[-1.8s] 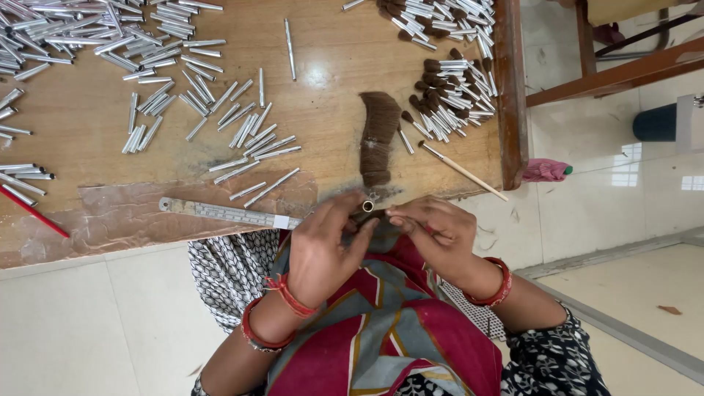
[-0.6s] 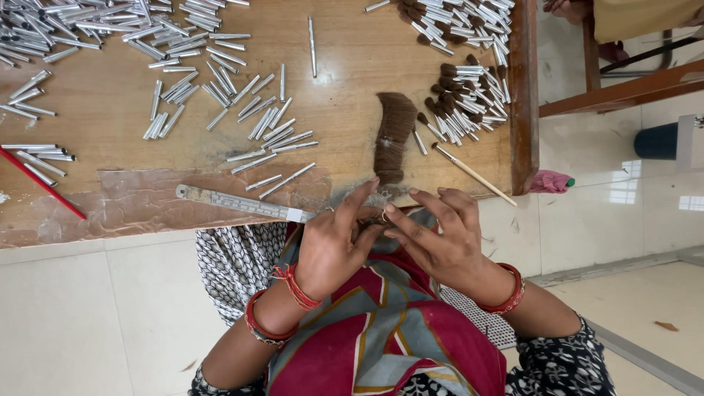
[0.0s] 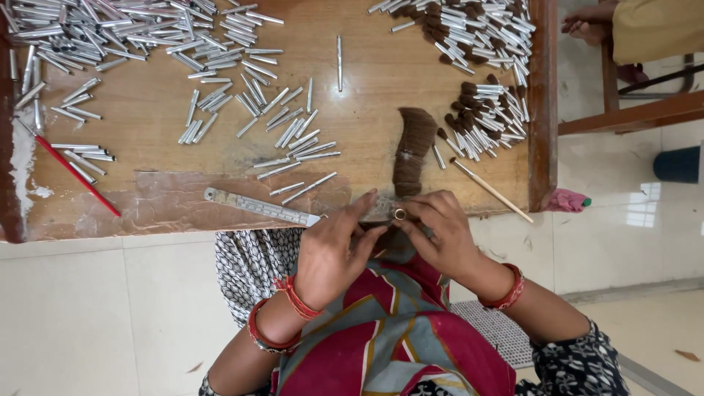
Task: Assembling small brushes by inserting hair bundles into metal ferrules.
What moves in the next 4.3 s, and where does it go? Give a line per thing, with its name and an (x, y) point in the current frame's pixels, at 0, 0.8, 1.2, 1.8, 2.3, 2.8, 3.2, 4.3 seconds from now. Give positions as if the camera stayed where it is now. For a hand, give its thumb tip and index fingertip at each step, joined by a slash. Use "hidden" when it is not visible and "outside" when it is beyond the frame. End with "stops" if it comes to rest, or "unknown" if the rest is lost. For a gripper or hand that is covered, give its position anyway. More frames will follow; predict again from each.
small tuft of brown hair: hidden hidden hidden hidden (389, 210) (387, 230) (388, 237) (403, 252)
left hand: (380, 231)/(372, 190) (400, 232)/(392, 211) (389, 226)/(388, 211) (381, 226)/(383, 213) (386, 225)/(385, 213) (376, 224)/(397, 237) (381, 244)/(389, 248) (391, 251)/(388, 251)
right hand: (403, 223)/(405, 206) (405, 226)/(396, 204) (403, 225)/(397, 206) (393, 225)/(389, 204) (396, 213)/(392, 202) (406, 243)/(401, 235) (406, 244)/(401, 235) (404, 265)/(397, 241)

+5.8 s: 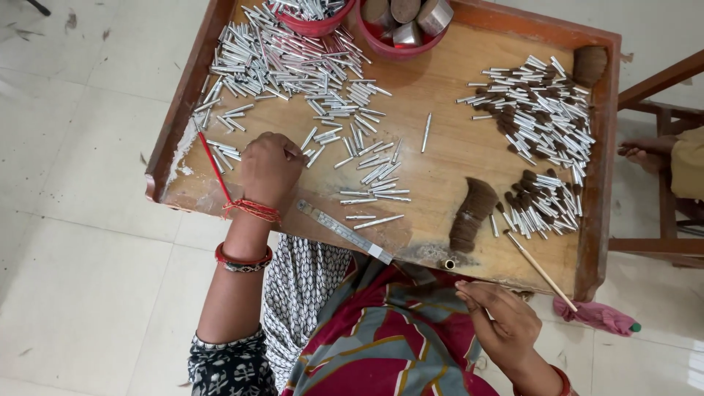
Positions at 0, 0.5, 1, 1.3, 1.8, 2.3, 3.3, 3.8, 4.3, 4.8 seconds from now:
thin wooden-handled brush: (541, 271) (541, 271) (541, 271) (541, 271) (541, 271) (541, 271) (541, 271) (541, 271) (530, 267) (487, 291)
silver metal ferrule: hidden (424, 256) (439, 290) (438, 292) (433, 279) (434, 286) (439, 286) (439, 282) (428, 255) (437, 253)
small tuft of brown hair: (460, 286) (451, 276) (446, 293) (447, 292) (443, 278) (442, 287) hidden hidden hidden hidden
left hand: (303, 159)/(295, 156) (425, 259)/(430, 244) (432, 276)/(431, 271) (432, 278)/(430, 276) (423, 272)/(421, 267) (425, 278)/(422, 271) (429, 282)/(426, 276) (427, 280)/(424, 273) (429, 260)/(431, 252) (436, 255)/(437, 249)
right hand: (464, 292)/(464, 281) (463, 293)/(461, 283) (455, 299)/(458, 289) (451, 296)/(454, 285) (449, 289)/(449, 272) (450, 301)/(445, 275) (450, 300)/(464, 274) (445, 302)/(460, 273) (518, 269)/(527, 254) (480, 294)/(478, 278)

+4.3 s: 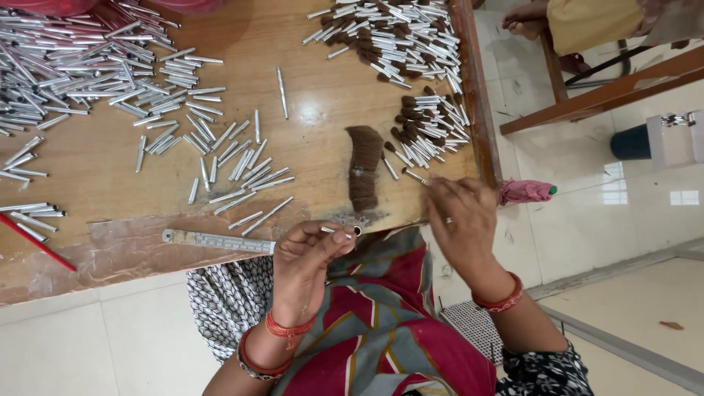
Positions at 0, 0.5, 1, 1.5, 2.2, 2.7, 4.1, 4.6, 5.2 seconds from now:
thin wooden-handled brush: (442, 192) (404, 241) (402, 242) (442, 188) stops
silver metal ferrule: (334, 232) (343, 225) (352, 228) (359, 228) (363, 242) (358, 243) (306, 251) (313, 261) (333, 266)
small tuft of brown hair: hidden hidden hidden (363, 226) (362, 233) (361, 238) (300, 249) hidden hidden
left hand: (337, 236)/(337, 227) (342, 228)/(342, 220) (352, 235)/(344, 230) (360, 241)/(354, 230) (365, 251)/(361, 244) (361, 253)/(353, 242) (264, 265)/(263, 246) (312, 272)/(308, 262) (333, 281)/(334, 272)
right hand: (430, 201)/(431, 185) (399, 248)/(390, 236) (397, 248)/(388, 236) (401, 212)/(403, 197) (368, 242)/(372, 236) (367, 246)/(370, 236) (321, 263)/(301, 251) (325, 274)/(324, 264) (339, 263)/(332, 255)

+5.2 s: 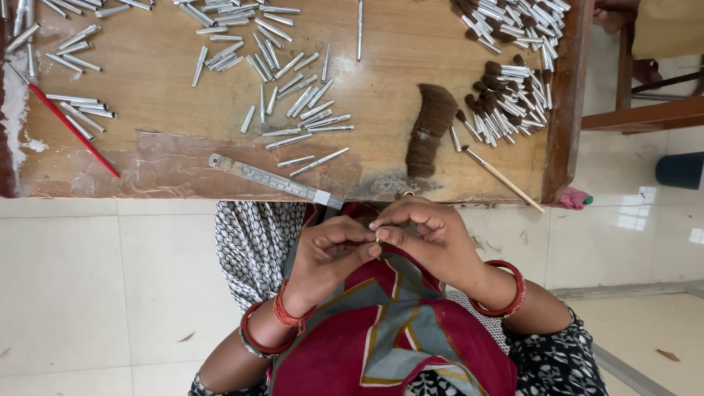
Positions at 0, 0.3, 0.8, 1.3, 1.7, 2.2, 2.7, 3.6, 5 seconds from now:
silver metal ferrule: (376, 236) (378, 240) (372, 237) (476, 156) (471, 140) stops
small tuft of brown hair: hidden hidden (377, 233) (466, 145) hidden hidden hidden (461, 124) (461, 124)
small tuft of brown hair: hidden hidden hidden hidden hidden hidden (426, 191) (421, 205) (420, 203)
left hand: (373, 252)/(376, 243) (376, 253)/(374, 245) (367, 246)/(368, 236) (395, 189)/(396, 160) (416, 163)/(447, 122) (423, 182)/(447, 96) (423, 184)/(448, 99) (376, 190)/(371, 168) (408, 206)/(407, 185)
right hand: (386, 235)/(380, 225) (385, 234)/(381, 231) (388, 248)/(387, 221) (473, 174)/(479, 160) (452, 211)/(430, 190) (441, 205)/(432, 189) (435, 202)/(431, 190) (438, 219)/(430, 198) (434, 212)/(434, 201)

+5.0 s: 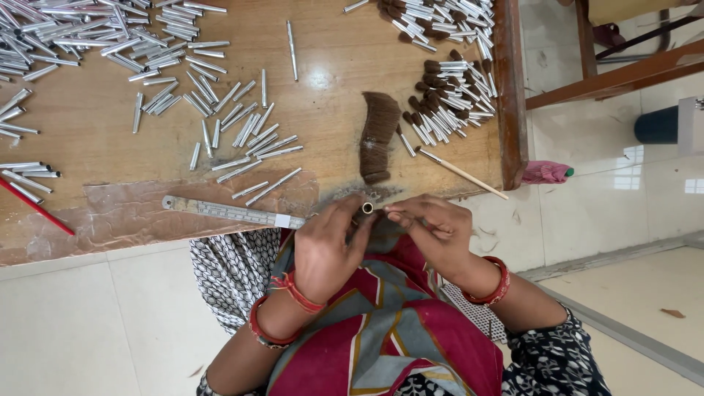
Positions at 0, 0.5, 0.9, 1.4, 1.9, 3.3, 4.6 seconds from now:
small tuft of brown hair: (381, 211) (378, 208) hidden hidden hidden (375, 200) (383, 236)
left hand: (367, 217)/(361, 197) (365, 220)/(373, 201) (368, 222)/(361, 186) (369, 224)/(357, 179) (371, 221)/(364, 200) (369, 214)/(367, 200) (363, 240)/(368, 240)
right hand: (396, 217)/(393, 207) (390, 221)/(383, 203) (386, 229)/(381, 204) (385, 212)/(382, 192) (385, 215)/(376, 195) (379, 214)/(373, 194) (408, 236)/(402, 230)

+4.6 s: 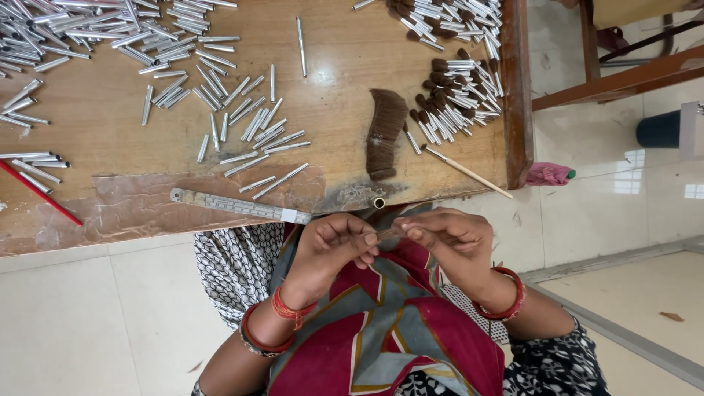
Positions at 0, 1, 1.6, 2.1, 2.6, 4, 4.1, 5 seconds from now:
silver metal ferrule: (202, 148) (202, 148) (297, 202) (376, 246) (372, 233) (368, 232) (372, 232) (377, 236)
small tuft of brown hair: (387, 234) (392, 234) (386, 232) (382, 248) (379, 236) (380, 236) hidden hidden
left hand: (368, 238)/(373, 238) (322, 213)/(323, 209) (306, 205)/(311, 177) (363, 233)/(363, 230) (362, 225)/(359, 221) (360, 232)/(356, 222) (360, 231)/(358, 223) (366, 234)/(362, 225)
right hand: (413, 235)/(407, 228) (404, 243)/(394, 235) (402, 239)/(393, 232) (392, 248)/(390, 241) (388, 243)/(383, 231) (387, 248)/(380, 225) (389, 250)/(385, 226) (384, 241)/(385, 219)

